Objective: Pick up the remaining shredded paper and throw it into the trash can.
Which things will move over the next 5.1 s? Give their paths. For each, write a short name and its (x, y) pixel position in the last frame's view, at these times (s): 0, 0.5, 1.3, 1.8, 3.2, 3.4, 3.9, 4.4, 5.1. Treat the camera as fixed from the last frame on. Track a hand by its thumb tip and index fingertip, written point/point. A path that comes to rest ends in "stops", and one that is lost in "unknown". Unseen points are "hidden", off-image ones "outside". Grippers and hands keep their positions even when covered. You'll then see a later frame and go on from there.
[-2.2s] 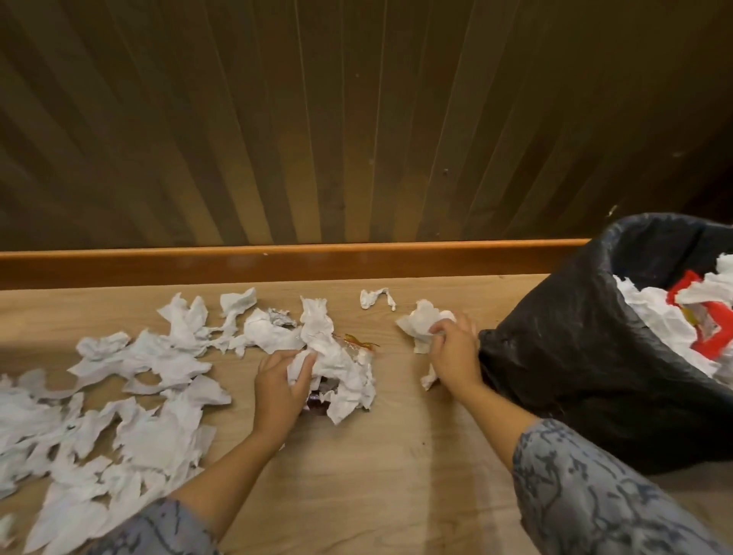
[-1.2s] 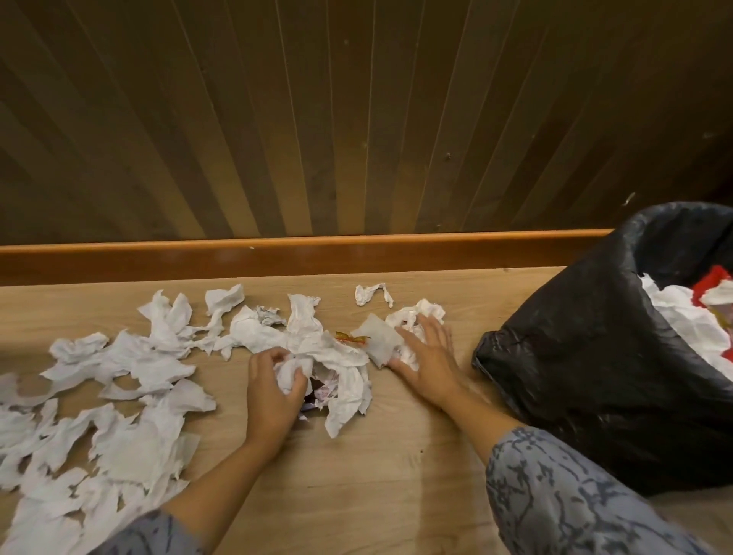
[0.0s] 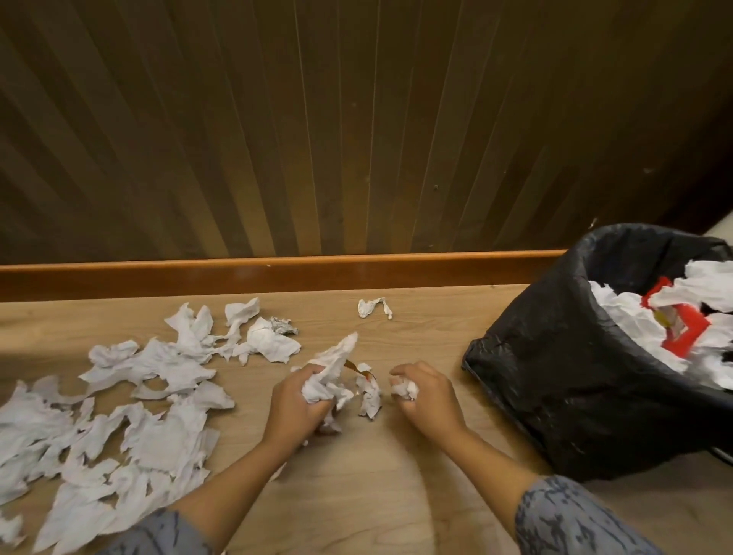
white paper bunch with wrapper: (328, 380) (444, 242) (649, 309) (627, 321) hidden hidden hidden hidden hidden
small crumpled white paper wad: (404, 389) (557, 230) (727, 288) (700, 310) hidden hidden hidden hidden hidden
bunch of white paper shreds: hidden hidden hidden hidden outside outside outside outside (150, 542)
left hand: (336, 401)/(330, 377) (454, 265)/(455, 247) (686, 386)/(633, 350) (609, 310)/(590, 293) outside outside outside outside outside
right hand: (392, 390)/(390, 376) (529, 214)/(540, 230) (730, 297)/(728, 278) (676, 314)/(661, 309) (339, 432)/(323, 416) (251, 524)/(233, 525) outside outside (144, 554)/(119, 549)

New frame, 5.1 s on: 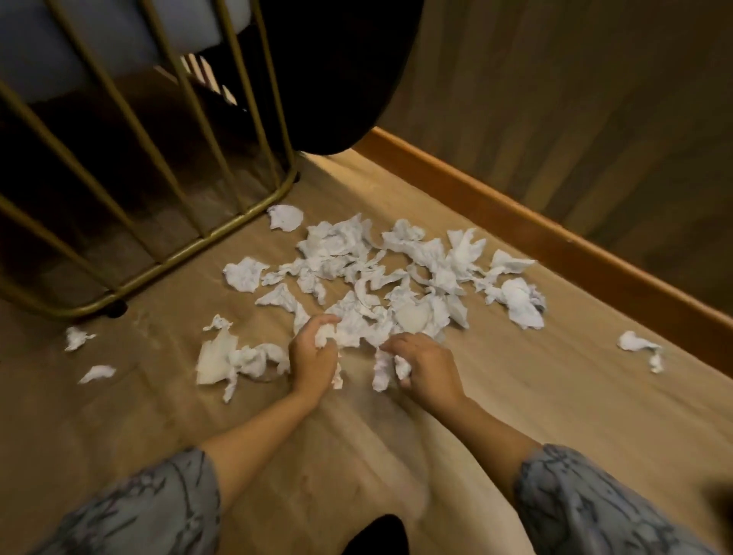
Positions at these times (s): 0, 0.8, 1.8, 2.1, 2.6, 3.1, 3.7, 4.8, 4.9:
bunch of white paper shreds: (326, 338) outside hidden hidden hidden hidden hidden hidden hidden
bunch of white paper shreds: (392, 367) outside hidden hidden hidden hidden hidden hidden hidden
bunch of white paper shreds: (235, 359) (235, 359) (235, 359) (235, 359) (235, 359) (249, 346) (128, 349) (174, 333) (191, 322)
left hand: (329, 345)/(340, 325) outside outside (611, 254)/(633, 240) (306, 305)/(309, 296) (271, 352)/(242, 328) (137, 323)/(130, 346) (195, 337)/(186, 323) (205, 329)/(207, 311)
right hand: (395, 372)/(383, 356) outside outside outside/(728, 293) (371, 317)/(368, 302) (301, 339)/(282, 318) (254, 301)/(271, 306) (261, 322)/(252, 311) (288, 303)/(272, 282)

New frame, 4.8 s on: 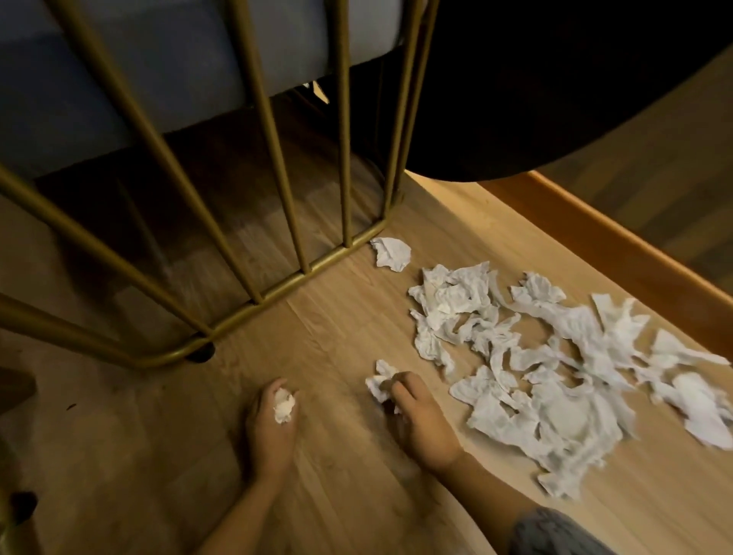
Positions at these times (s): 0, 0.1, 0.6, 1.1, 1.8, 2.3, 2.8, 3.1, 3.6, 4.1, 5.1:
bunch of white paper shreds: (283, 404) (304, 394) (451, 369) (441, 392) (513, 430) (536, 435) outside hidden hidden hidden hidden
large bunch of white paper shreds: (550, 423) (550, 423) (538, 415) (520, 458) (542, 479) (662, 461) outside hidden hidden hidden hidden
bunch of torn white tissue: (456, 298) (456, 298) (456, 298) (456, 298) (456, 298) (456, 298) hidden hidden hidden hidden (468, 320)
left hand: (298, 402)/(289, 384) (311, 393)/(316, 373) (466, 374)/(454, 361) (440, 392)/(437, 386) (510, 442)/(514, 396) (519, 447)/(522, 431) outside outside unknown
right hand: (388, 403)/(378, 387) (428, 387)/(410, 358) (498, 404)/(521, 377) (499, 455)/(497, 435) (526, 493)/(538, 487) (667, 470)/(662, 451) outside unknown

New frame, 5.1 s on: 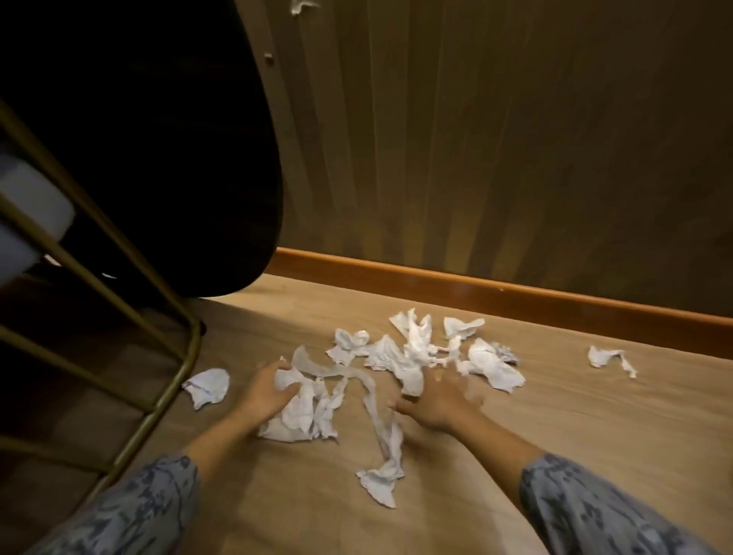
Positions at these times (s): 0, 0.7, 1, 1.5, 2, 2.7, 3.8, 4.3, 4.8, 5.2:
bunch of torn white tissue: (304, 406) (344, 411) (317, 384) (370, 364) (369, 318) (383, 346) (508, 275) outside outside hidden
bunch of long white tissue strips: (389, 406) (384, 438) (404, 391) (389, 437) (487, 359) (484, 423) (569, 314) outside outside hidden
left hand: (299, 388)/(290, 372) (358, 433)/(342, 388) (320, 386)/(308, 381) (377, 372)/(371, 361) (379, 315)/(374, 308) (396, 344)/(385, 327) (532, 265)/(529, 269) outside outside outside
right hand: (390, 400)/(422, 362) (374, 472)/(366, 461) (421, 374)/(416, 375) (372, 458)/(387, 444) (498, 351)/(495, 336) (480, 413)/(483, 409) (583, 336)/(568, 311) outside outside outside

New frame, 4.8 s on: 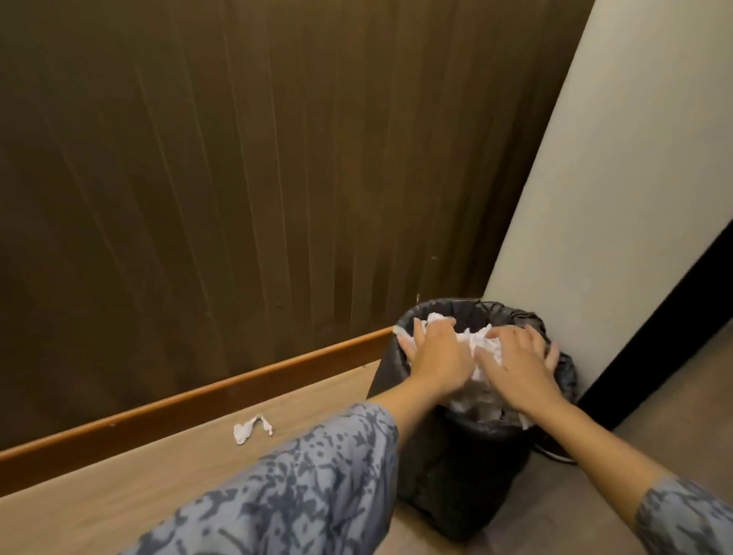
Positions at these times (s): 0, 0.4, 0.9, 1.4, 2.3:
small twisted white paper scrap: (251, 429) (256, 427) (261, 423) (259, 422) (433, 291)
small crumpled grey-white scrap: (395, 377) (395, 377) (395, 377) (399, 372) (478, 278)
left hand: (465, 343)/(453, 322) (360, 320)/(364, 318) (267, 431)/(275, 418) (281, 431)/(267, 405) (452, 315)/(449, 291)
right hand: (484, 348)/(488, 335) (420, 320)/(435, 294) (307, 404)/(310, 395) (364, 376)/(381, 379) (455, 317)/(479, 285)

